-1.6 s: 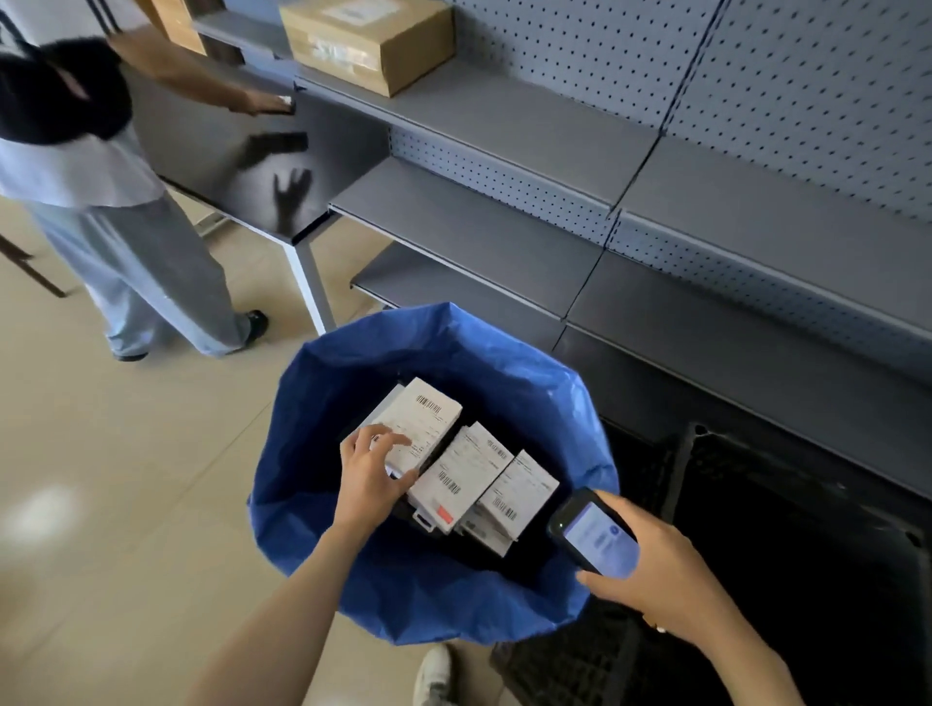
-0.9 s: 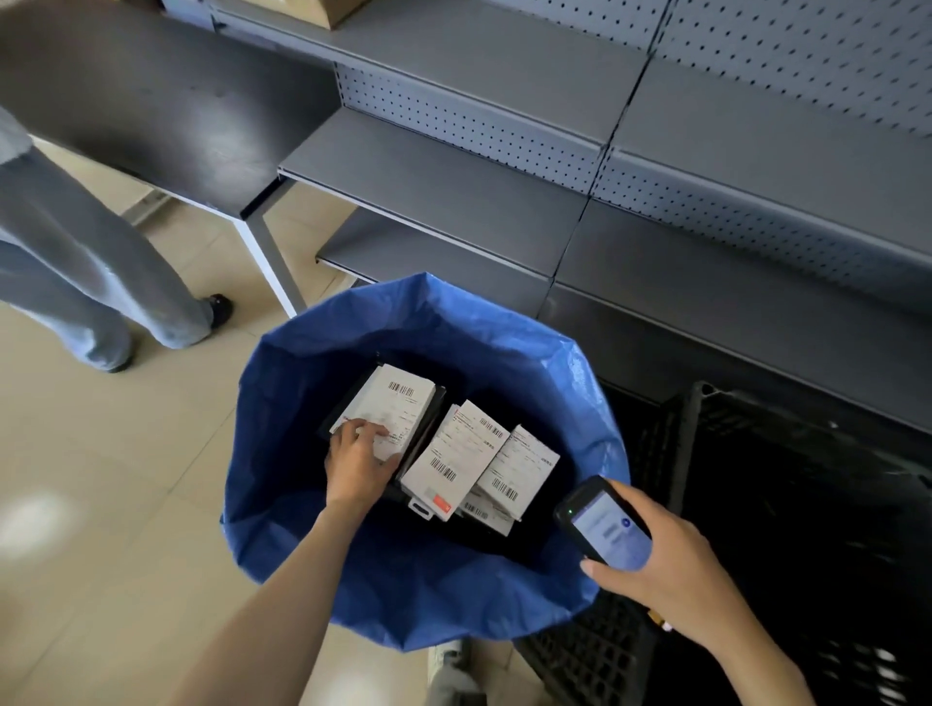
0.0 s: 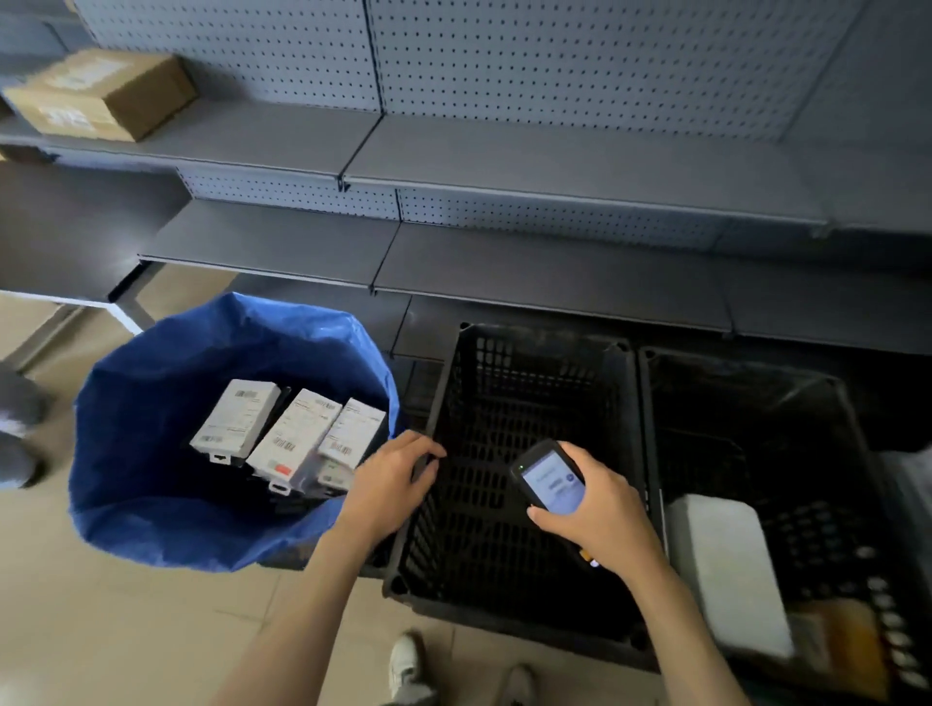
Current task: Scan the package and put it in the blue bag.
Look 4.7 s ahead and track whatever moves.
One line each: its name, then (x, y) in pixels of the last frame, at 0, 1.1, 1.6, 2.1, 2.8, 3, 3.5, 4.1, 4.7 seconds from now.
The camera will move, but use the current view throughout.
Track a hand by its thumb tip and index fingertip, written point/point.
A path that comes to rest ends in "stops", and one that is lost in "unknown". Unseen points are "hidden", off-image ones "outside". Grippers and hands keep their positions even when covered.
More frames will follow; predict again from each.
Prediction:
black handheld scanner: (552, 483) (826, 596) outside outside outside outside (924, 505) (752, 478) (721, 476)
orange-brown cardboard box with label: (842, 643) (842, 643) (842, 643) (842, 643) (857, 659) (864, 623) (818, 507) (679, 514) (663, 529)
left hand: (434, 465)/(443, 456) (669, 510)/(681, 507) (734, 522)/(741, 515) (836, 627)/(854, 596) (860, 686)/(868, 628) (875, 639)/(863, 585) (809, 467)/(768, 453) (631, 457)/(611, 475) (596, 567)/(614, 505)
right hand: (530, 515)/(557, 445) (782, 612)/(834, 559) (920, 587)/outside outside outside outside (890, 526)/(921, 468) (725, 496)/(758, 448) (695, 495)/(720, 452)

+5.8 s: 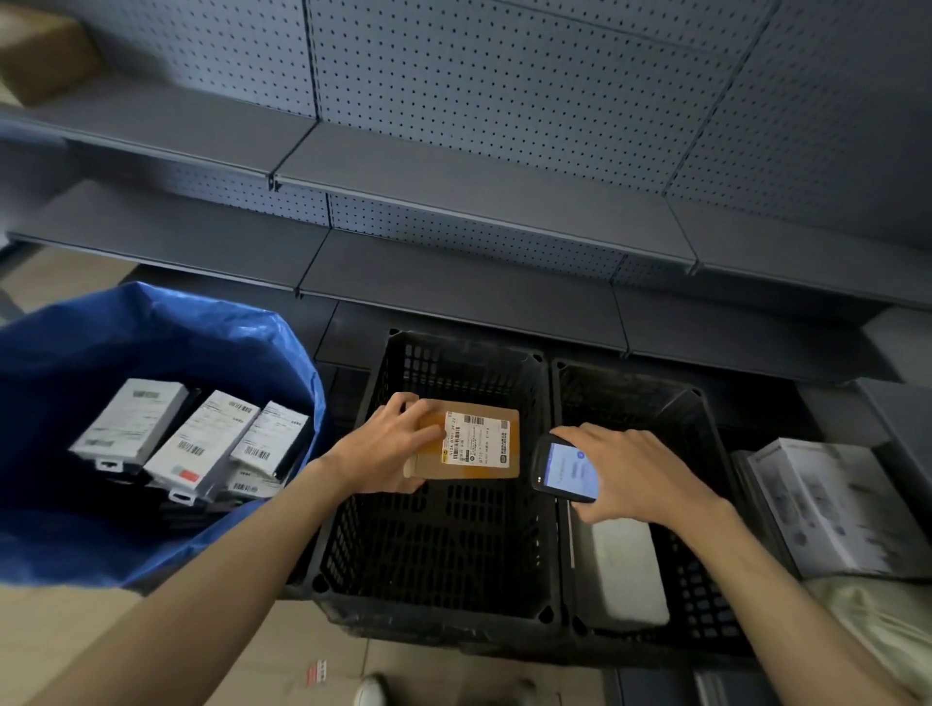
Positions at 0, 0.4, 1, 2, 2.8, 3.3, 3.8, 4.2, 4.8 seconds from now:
black handheld scanner: (568, 469) (552, 451) (396, 425) (330, 431) (443, 459) (640, 520) (711, 549) (709, 548) (720, 555)
orange-brown cardboard box with label: (466, 441) (456, 430) (259, 397) (263, 437) stops
white foam box: (620, 569) (620, 569) (620, 569) (620, 569) (620, 569) (620, 569) (620, 569) (620, 569) (646, 572)
left hand: (425, 483)/(443, 435) (419, 480)/(433, 426) (242, 470)/(215, 417) (252, 480)/(248, 447) (363, 439)/(372, 414) (547, 488)/(548, 463) (599, 517)/(601, 490) (585, 533)/(586, 487) (623, 545)/(618, 508)
right hand: (576, 510)/(555, 429) (556, 489)/(538, 409) (388, 464)/(381, 391) (301, 462)/(340, 401) (414, 482)/(459, 426) (618, 545)/(651, 494) (692, 567)/(721, 523) (693, 564)/(719, 523) (703, 570)/(728, 530)

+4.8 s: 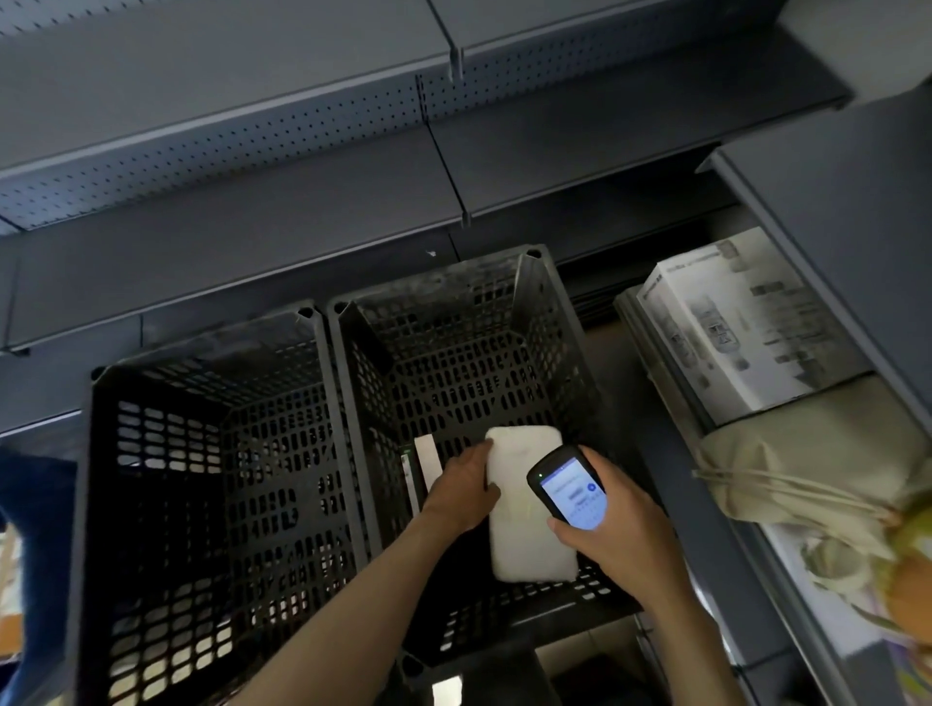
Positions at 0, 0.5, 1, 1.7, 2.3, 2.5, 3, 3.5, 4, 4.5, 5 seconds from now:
black handheld scanner: (571, 492) (580, 498) (587, 518) (598, 488) (634, 510) (639, 523) (665, 545) (648, 529) (646, 541) (599, 507) (471, 469)
small white box with barcode label: (428, 461) (433, 481) (443, 487) (449, 465) (504, 526) (532, 527) (526, 523) (532, 499) (533, 502) (488, 449) (353, 436)
left hand: (492, 488)/(485, 440) (462, 517)/(452, 444) (449, 536)/(450, 454) (479, 528)/(466, 425) (514, 585)/(524, 482) (536, 554)/(533, 482) (508, 510)/(520, 473) (501, 486)/(499, 454) (495, 549)/(502, 487) (459, 507)/(465, 449) (316, 506)/(301, 452)
right hand: (550, 525)/(581, 449) (561, 532)/(587, 460) (563, 552)/(592, 479) (569, 529)/(602, 450) (600, 543)/(644, 466) (606, 556)/(649, 480) (630, 572)/(677, 501) (613, 558)/(659, 488) (610, 569)/(650, 500) (573, 557)/(602, 461) (495, 528)/(446, 414)

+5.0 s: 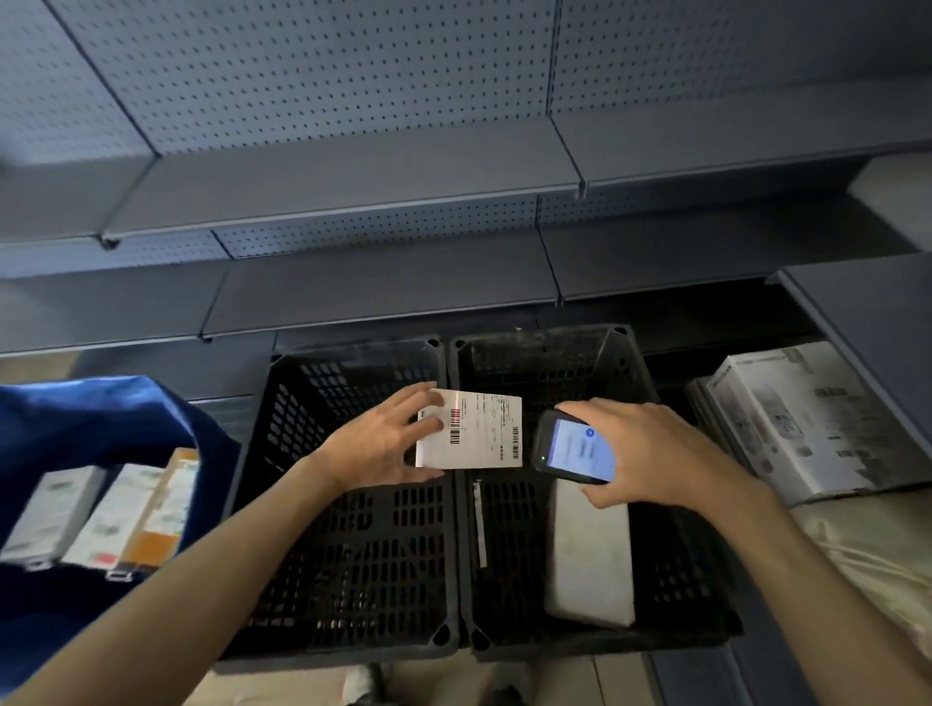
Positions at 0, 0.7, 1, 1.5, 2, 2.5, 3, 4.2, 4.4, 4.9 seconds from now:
black handheld scanner: (577, 448) (282, 449) (149, 475) (81, 518) (132, 527) (266, 517) (524, 548) (635, 558) (634, 549) (623, 551)
small white box with barcode label: (470, 429) (252, 421) (129, 453) (103, 503) (119, 507) stops
thin black pack with white label: (479, 524) (479, 524) (479, 524) (479, 524) (479, 524) (479, 524) (479, 524) (479, 524) (476, 518) (510, 529)
left hand: (441, 469)/(439, 425) (185, 472)/(173, 431) (59, 510)/(32, 480) (78, 537)/(46, 532) (98, 554)/(81, 545) (160, 508)/(170, 494) (383, 506)/(393, 484) (490, 538)/(504, 485) (487, 541)/(502, 485) (510, 534)/(515, 498)
right hand: (592, 491)/(561, 409) (272, 494)/(275, 401) (130, 519)/(153, 432) (69, 561)/(78, 484) (107, 570)/(141, 489) (238, 554)/(283, 476) (494, 581)/(537, 514) (616, 587)/(640, 514) (614, 586)/(637, 506) (599, 588)/(626, 513)

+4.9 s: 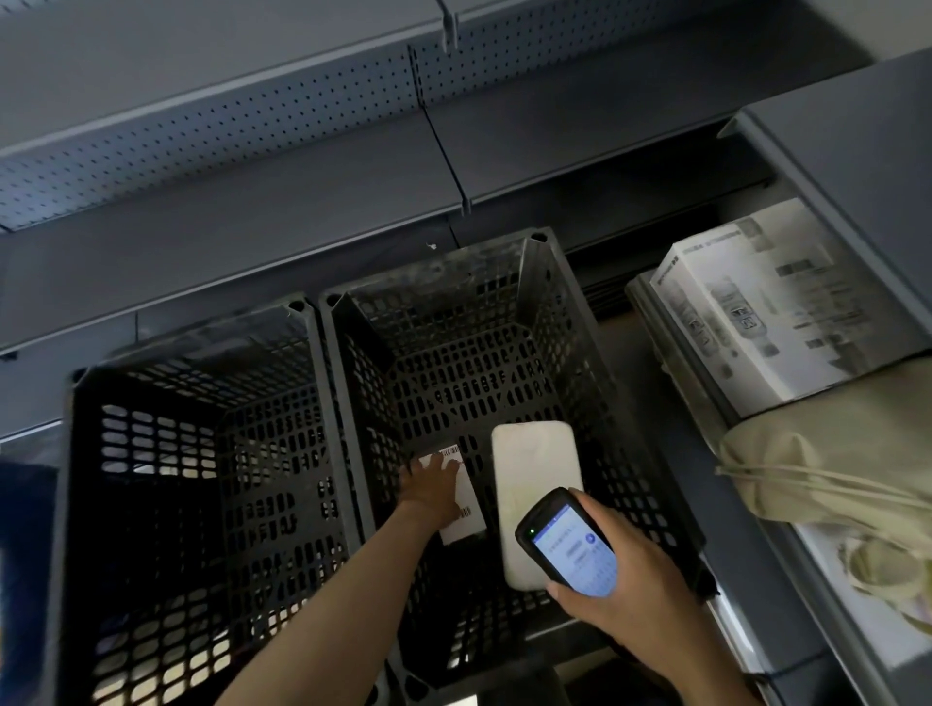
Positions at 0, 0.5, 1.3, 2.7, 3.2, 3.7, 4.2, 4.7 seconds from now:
black handheld scanner: (569, 546) (577, 544) (568, 513) (470, 550) (354, 518) (13, 624) outside outside
thin black pack with white label: (453, 496) (459, 502) (455, 451) (368, 403) (203, 433) outside outside outside
left hand: (452, 505)/(452, 460) (470, 467)/(447, 438) (461, 401)/(455, 380) (338, 333)/(319, 307) (145, 371)/(120, 341) outside outside outside
right hand: (547, 597)/(568, 496) (556, 599)/(573, 486) (540, 565)/(562, 465) (439, 599)/(485, 499) (322, 589)/(358, 472) outside/(21, 559) outside outside

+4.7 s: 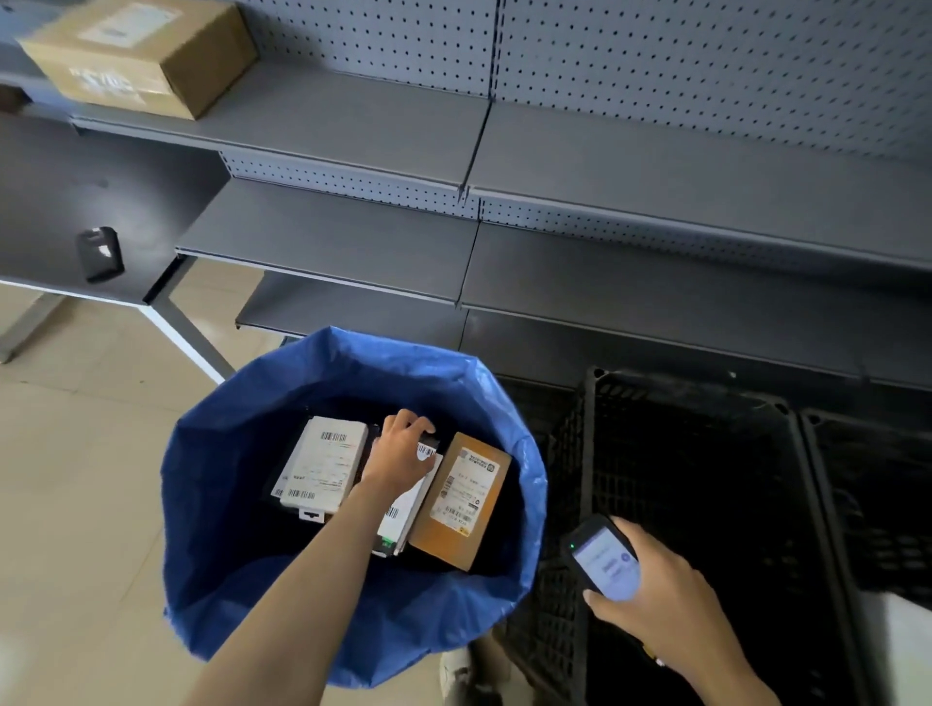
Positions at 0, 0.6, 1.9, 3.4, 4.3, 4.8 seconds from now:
black handheld scanner: (603, 560) (659, 568) outside outside outside outside
white foam box: (903, 652) (903, 652) (928, 693) outside (881, 633) (864, 627)
left hand: (432, 460)/(430, 430) (511, 475)/(510, 447) outside outside outside outside/(922, 600)
right hand: (583, 593)/(606, 517) (633, 606)/(668, 528) outside outside outside outside

